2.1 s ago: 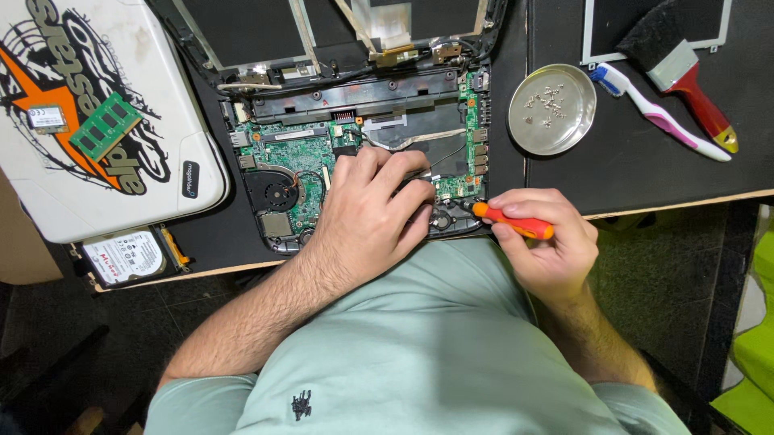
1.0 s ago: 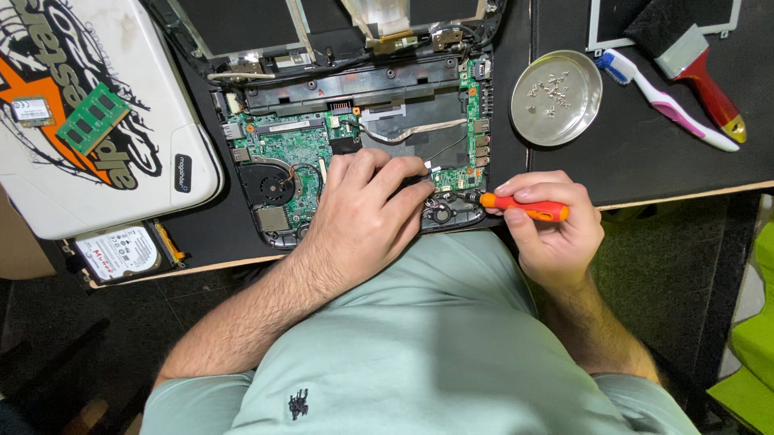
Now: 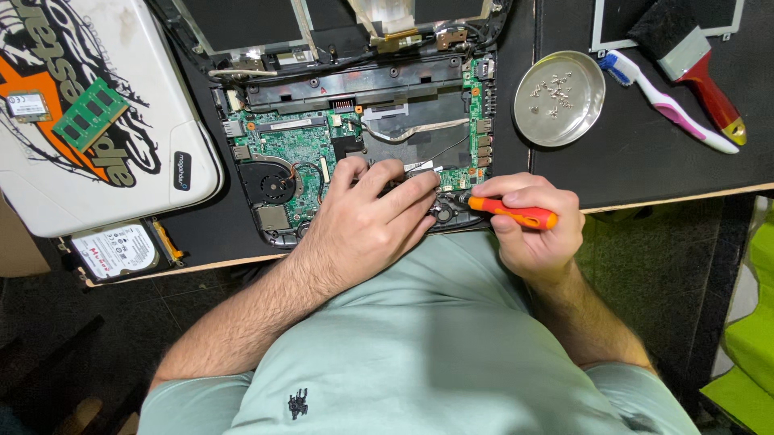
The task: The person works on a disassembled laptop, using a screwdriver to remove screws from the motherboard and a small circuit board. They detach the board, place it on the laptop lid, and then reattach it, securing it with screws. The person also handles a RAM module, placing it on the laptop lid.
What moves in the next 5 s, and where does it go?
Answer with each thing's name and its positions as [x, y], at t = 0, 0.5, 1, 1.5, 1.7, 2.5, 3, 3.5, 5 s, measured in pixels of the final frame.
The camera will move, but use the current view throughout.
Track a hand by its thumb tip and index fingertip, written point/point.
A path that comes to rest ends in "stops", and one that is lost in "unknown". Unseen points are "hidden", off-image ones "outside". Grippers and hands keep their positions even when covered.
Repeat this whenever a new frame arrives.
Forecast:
orange and red screwdriver: [505, 210] [496, 205] [527, 207] [492, 229] [488, 229] [489, 223] [492, 223] [509, 221] [630, 100]
right hand: [501, 220]/[517, 201] [486, 212]/[504, 199] [502, 210]/[544, 199] [465, 222]/[500, 229] [462, 221]/[495, 227] [464, 215]/[495, 223] [466, 216]/[498, 221] [482, 215]/[515, 213] [604, 96]/[676, 75]

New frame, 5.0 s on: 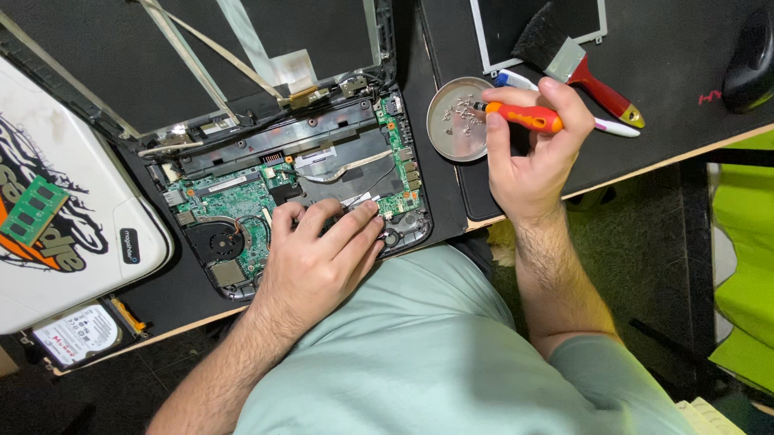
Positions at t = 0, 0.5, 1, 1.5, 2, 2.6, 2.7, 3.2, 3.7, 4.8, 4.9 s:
orange and red screwdriver: [516, 115] [520, 115] [535, 123] [458, 199] [436, 197] [431, 191] [430, 191] [428, 193] [429, 194] [385, 222] [384, 222]
left hand: [383, 235]/[379, 223] [382, 234]/[378, 222] [382, 236]/[377, 224] [381, 235]/[374, 222] [381, 238]/[374, 223] [381, 241]/[373, 224] [381, 241]/[374, 223] [381, 242]/[372, 224] [369, 233]/[371, 224] [366, 235]/[366, 226] [369, 241]/[367, 230]
right hand: [498, 114]/[542, 90] [500, 115]/[547, 92] [511, 118]/[567, 95] [437, 203]/[480, 172] [410, 204]/[446, 172] [406, 196]/[443, 165] [406, 195]/[442, 166] [403, 197]/[440, 167] [402, 198]/[439, 168] [389, 223]/[391, 227] [396, 223]/[391, 225]

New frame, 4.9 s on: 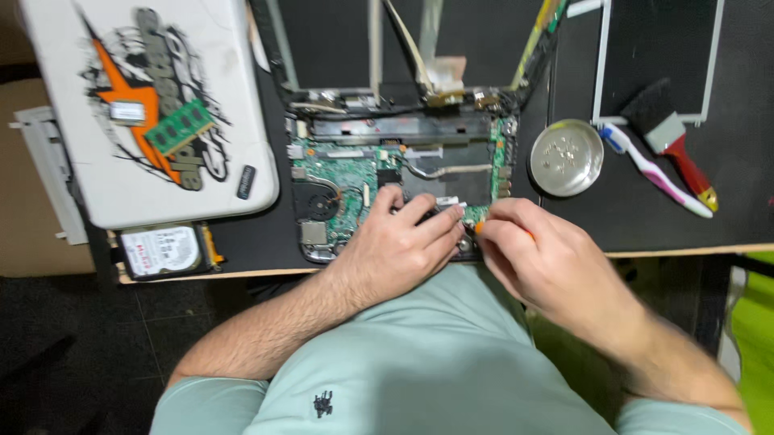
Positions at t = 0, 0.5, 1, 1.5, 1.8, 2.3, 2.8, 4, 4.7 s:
orange and red screwdriver: [480, 226] hidden hidden hidden hidden hidden hidden hidden [623, 199]
right hand: [489, 230]/[489, 230] [502, 237]/[503, 253] [515, 230]/[501, 253] [492, 238]/[501, 243] [517, 234]/[507, 244] [505, 242]/[500, 251] [514, 235]/[506, 253] [522, 255]/[504, 258] [618, 179]/[663, 199]

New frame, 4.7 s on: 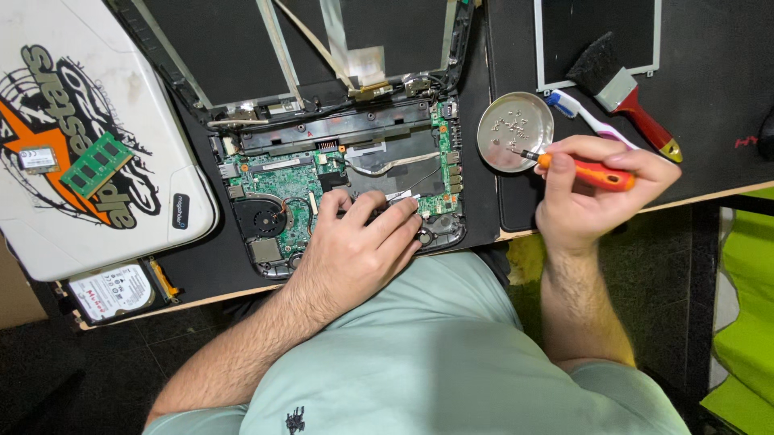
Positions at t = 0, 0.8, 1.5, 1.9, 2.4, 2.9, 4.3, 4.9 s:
orange and red screwdriver: [573, 170] [566, 164] [505, 56] [500, 73] [493, 93] [491, 109] [478, 93] [474, 98]
left hand: [420, 235]/[416, 217] [433, 223]/[417, 210] [422, 143]/[414, 108] [424, 142]/[426, 120] [417, 142]/[412, 137] [421, 140]/[406, 138] [441, 183]/[433, 133] [446, 177]/[433, 116]
right hand: [565, 150]/[613, 165] [549, 146]/[598, 159] [479, 44]/[532, 14] [468, 68]/[521, 35] [462, 95]/[518, 66] [461, 113]/[514, 85] [454, 94]/[482, 74] [450, 102]/[474, 86]

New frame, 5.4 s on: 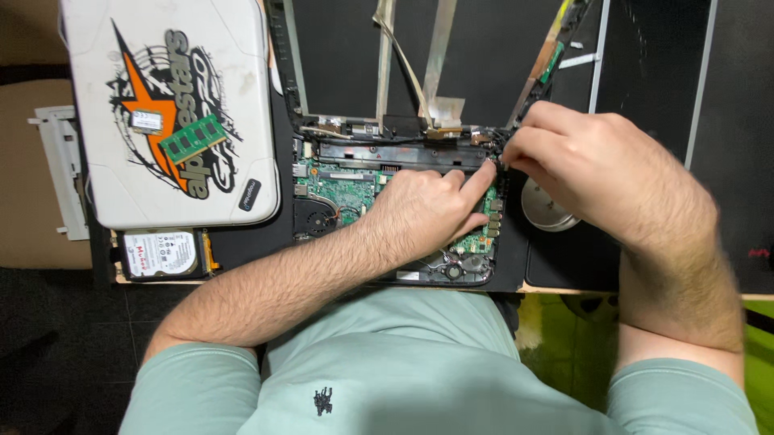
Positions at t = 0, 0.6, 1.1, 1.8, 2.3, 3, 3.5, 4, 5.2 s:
right hand: [517, 159]/[517, 156] [510, 157]/[531, 152] [546, 173]/[536, 164] [513, 156]/[533, 159] [526, 160]/[530, 156] [532, 160]/[530, 159] [503, 155]/[525, 156] [538, 159]/[530, 163] [550, 175]/[534, 162]

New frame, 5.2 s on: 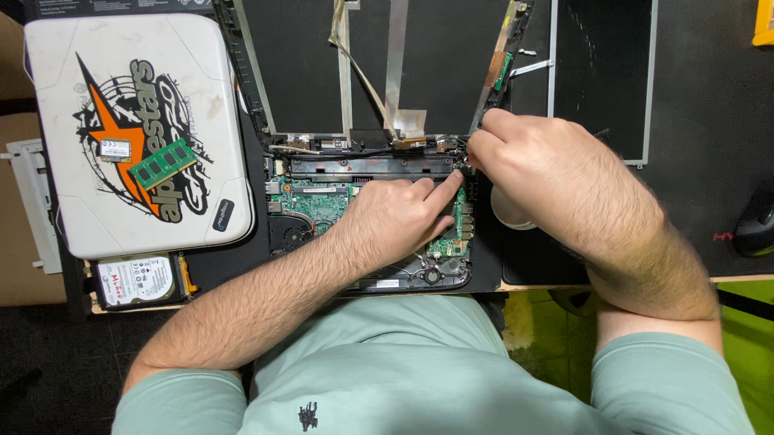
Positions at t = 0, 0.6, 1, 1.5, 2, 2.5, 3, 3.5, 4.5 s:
orange and red screwdriver: hidden hidden hidden hidden hidden [517, 251] [505, 267] [516, 260] [496, 260]
left hand: [450, 221]/[455, 176] [449, 221]/[455, 176] [449, 221]/[454, 177] [449, 220]/[454, 176] [444, 192]/[451, 163] [417, 249]/[406, 252] [446, 270]/[422, 269] [439, 257]/[436, 251] [438, 251]/[435, 252]
right hand: [517, 176]/[500, 165] [511, 174]/[497, 169] [507, 166]/[493, 167] [496, 162]/[489, 169] [515, 171]/[513, 172] [503, 248]/[509, 243] [490, 259]/[490, 251] [499, 259]/[533, 248] [481, 260]/[508, 258]

